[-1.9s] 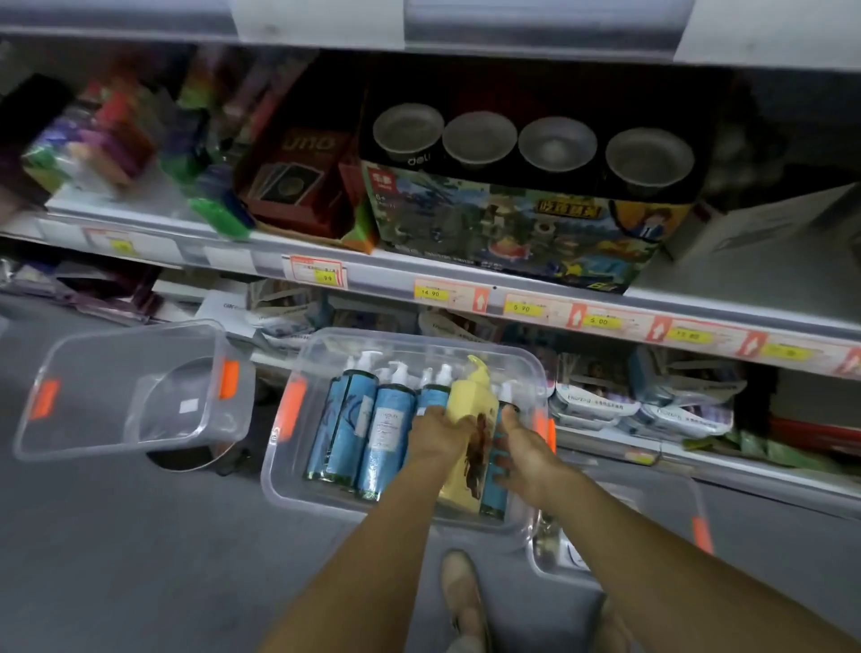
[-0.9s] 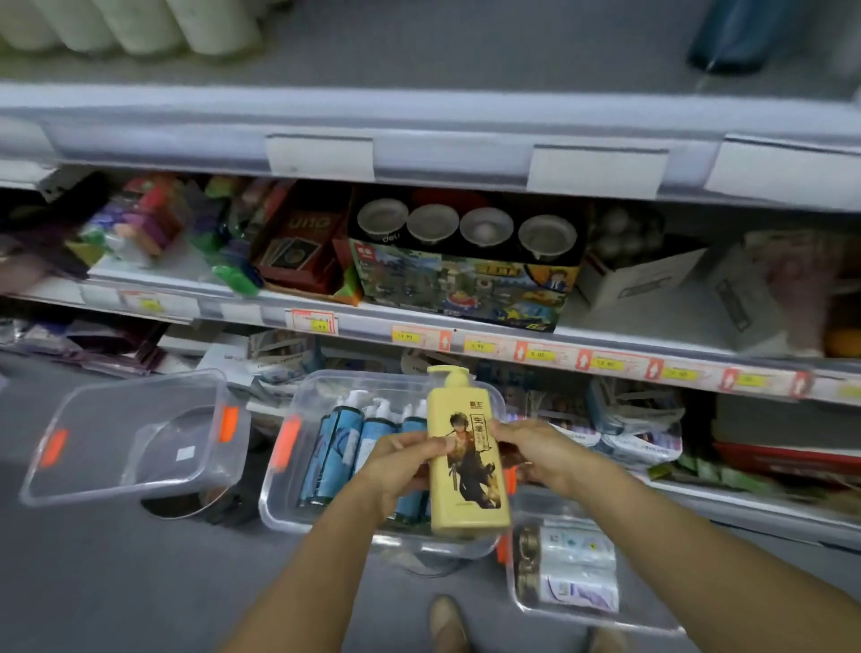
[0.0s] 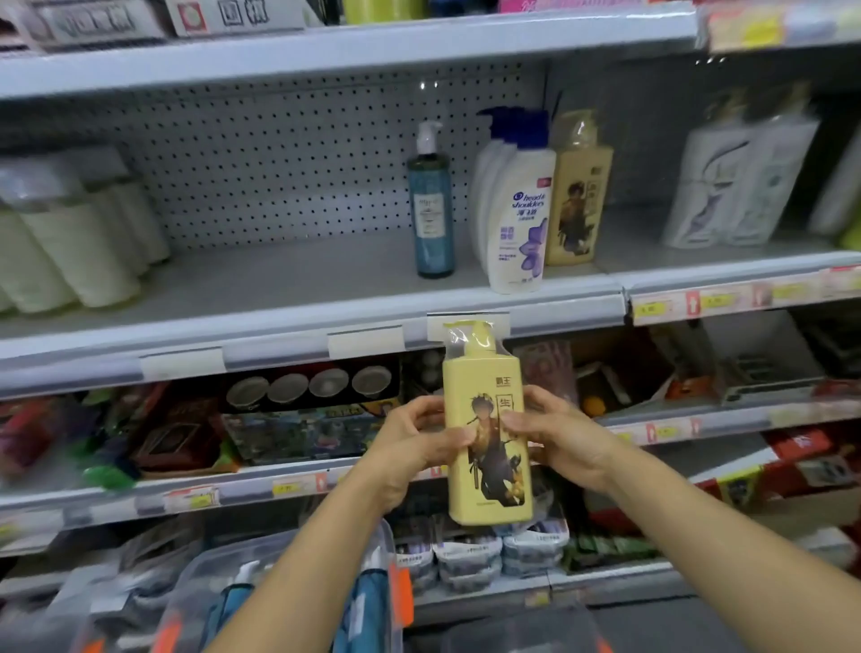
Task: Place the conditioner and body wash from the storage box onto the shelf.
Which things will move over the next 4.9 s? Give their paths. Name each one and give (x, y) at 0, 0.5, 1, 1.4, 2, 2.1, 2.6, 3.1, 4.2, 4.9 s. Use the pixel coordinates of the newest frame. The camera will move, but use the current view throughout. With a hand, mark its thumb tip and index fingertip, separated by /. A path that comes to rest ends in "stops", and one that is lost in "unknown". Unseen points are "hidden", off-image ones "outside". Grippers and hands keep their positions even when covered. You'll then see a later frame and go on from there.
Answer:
yellow pump bottle with cartoon figure: (486, 431) (595, 316) (619, 205) (597, 210) (591, 211) (590, 210) (592, 209) (587, 222) stops
blue pump bottle: (231, 609) (231, 609) (231, 609) (231, 609) (231, 609) (231, 609) (231, 609) (231, 609) (231, 609) (233, 631)
blue pump bottle: (310, 610) (310, 610) (310, 610) (310, 610) (310, 610) (310, 610) (310, 610) (310, 610) (310, 610) (310, 630)
left hand: (483, 442)/(461, 407) (597, 310)/(555, 279) (619, 213)/(599, 165) (607, 222)/(574, 184) (624, 241)/(576, 207) (623, 241)/(574, 208) (590, 255)/(559, 241) (512, 312)/(508, 301) (206, 563)/(211, 559) (250, 642)/(208, 638)
right hand: (494, 428)/(494, 400) (611, 301)/(596, 287) (651, 198)/(639, 173) (620, 208)/(621, 185) (600, 242)/(599, 219) (597, 242)/(597, 218) (603, 249)/(628, 212) (555, 286)/(545, 269) (303, 546)/(307, 534) (272, 643)/(345, 603)

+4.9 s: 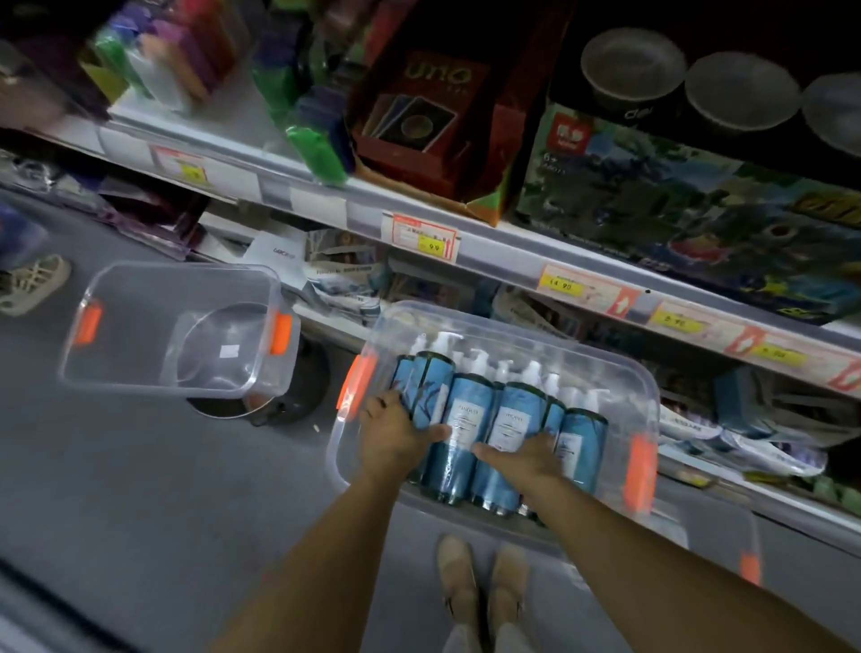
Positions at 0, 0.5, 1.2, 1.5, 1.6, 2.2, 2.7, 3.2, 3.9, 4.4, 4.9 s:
blue pump bottle: (426, 401) (426, 423) (459, 396) (530, 351) (568, 336) hidden hidden hidden hidden hidden hidden
blue pump bottle: (509, 444) (511, 450) (594, 431) (824, 382) outside hidden hidden hidden hidden hidden hidden
left hand: (449, 429)/(399, 393) (452, 424)/(429, 421) (476, 384)/(486, 380) (563, 318)/(591, 287) unknown
right hand: (470, 441)/(546, 430) (479, 452)/(511, 448) (546, 452)/(582, 387) (758, 465)/(803, 319) (853, 448)/outside unknown

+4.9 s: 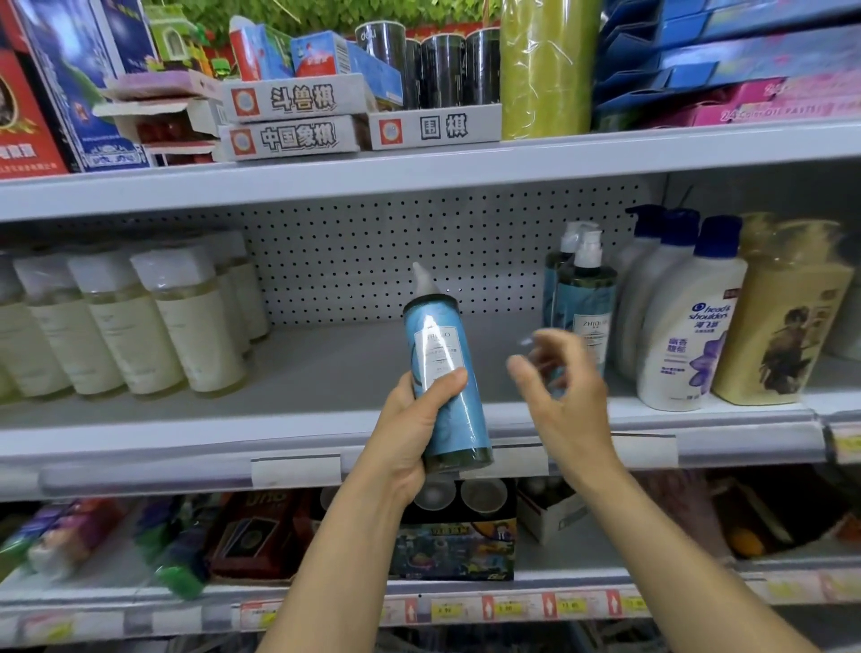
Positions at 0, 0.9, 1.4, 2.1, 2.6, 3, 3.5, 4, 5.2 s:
blue pump bottle: (447, 381) (482, 318) (483, 311) (483, 326) stops
left hand: (469, 373)/(456, 367) (473, 367)/(479, 329) (455, 332)/(464, 342) (315, 460)/(333, 450) outside outside outside outside outside
right hand: (512, 360)/(530, 335) (455, 371)/(482, 336) (462, 365)/(491, 332) (384, 469)/(367, 445) outside outside outside outside outside

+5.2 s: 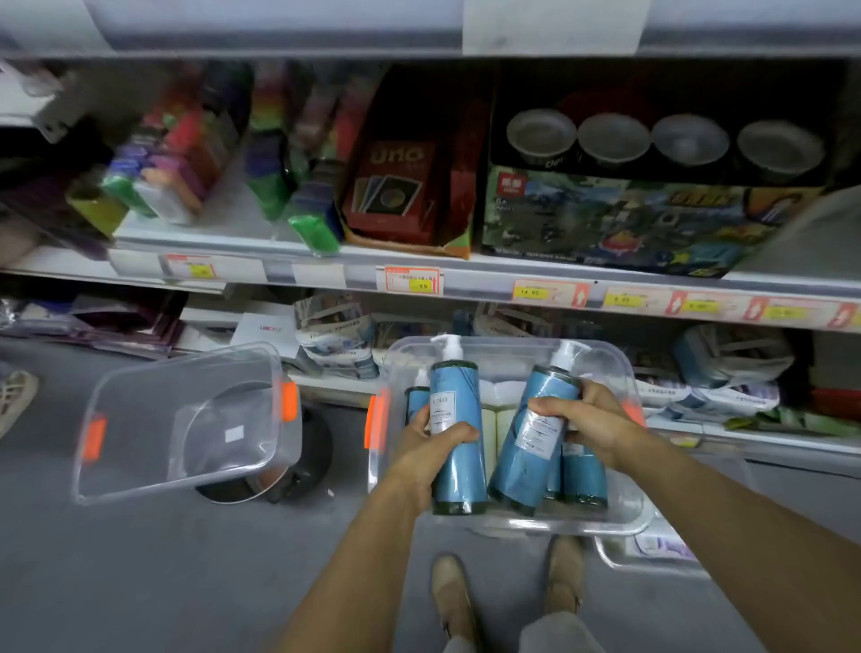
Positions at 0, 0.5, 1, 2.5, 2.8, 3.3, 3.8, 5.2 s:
blue pump bottle: (456, 435) (478, 396) (503, 314) outside outside outside outside outside
blue pump bottle: (535, 438) (566, 368) (616, 259) outside outside outside outside outside
left hand: (481, 439)/(463, 412) (507, 406)/(508, 387) (563, 332)/(534, 273) outside outside outside outside outside
right hand: (526, 410)/(540, 391) (560, 284)/(539, 300) (575, 266)/(601, 185) outside outside outside outside outside

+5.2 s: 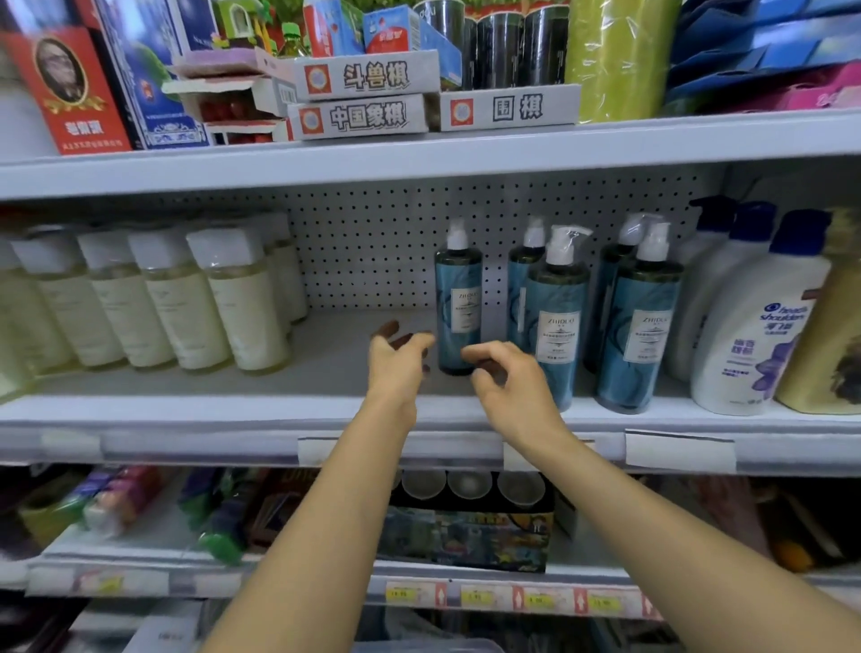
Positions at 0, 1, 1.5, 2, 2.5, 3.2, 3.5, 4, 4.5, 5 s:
blue pump bottle: hidden outside outside outside outside outside (267, 617) (290, 495) (333, 445) (340, 433)
blue pump bottle: hidden outside outside outside outside outside (338, 593) (373, 462) (464, 332) (470, 338)
left hand: (429, 335)/(401, 323) outside outside outside outside (274, 632)/(329, 647) (278, 588)/(309, 581) (303, 471)/(324, 465) (347, 416)/(350, 426) (357, 403)/(355, 416)
right hand: (479, 372)/(460, 353) outside outside outside outside outside/(349, 646) (295, 638)/(331, 581) (325, 499)/(360, 451) (412, 353)/(468, 317) (426, 365)/(477, 328)

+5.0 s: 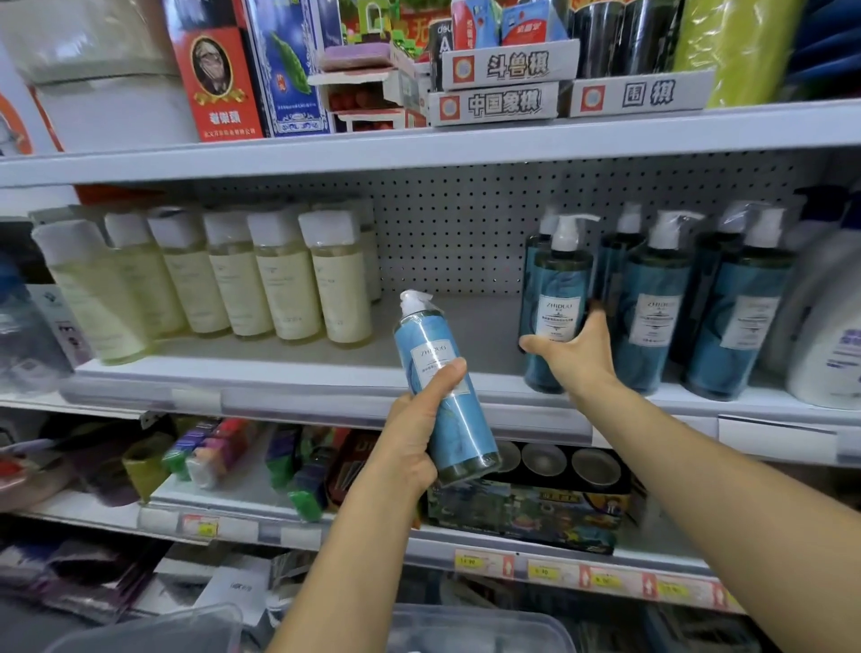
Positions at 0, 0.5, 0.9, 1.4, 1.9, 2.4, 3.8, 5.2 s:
blue pump bottle: (445, 396) (427, 400) (426, 382) (462, 302) (483, 297) (482, 296) (490, 318) hidden
left hand: (471, 367)/(458, 382) (451, 377)/(437, 387) (441, 363)/(426, 366) (491, 306)/(461, 294) (499, 314)/(481, 284) (497, 309)/(485, 286) (356, 593)/(365, 597) outside
right hand: (519, 341)/(567, 309) (525, 340)/(577, 323) (560, 375)/(582, 354) (522, 365)/(509, 354) (512, 367)/(498, 345) (502, 376)/(491, 351) (408, 616)/(399, 611) outside

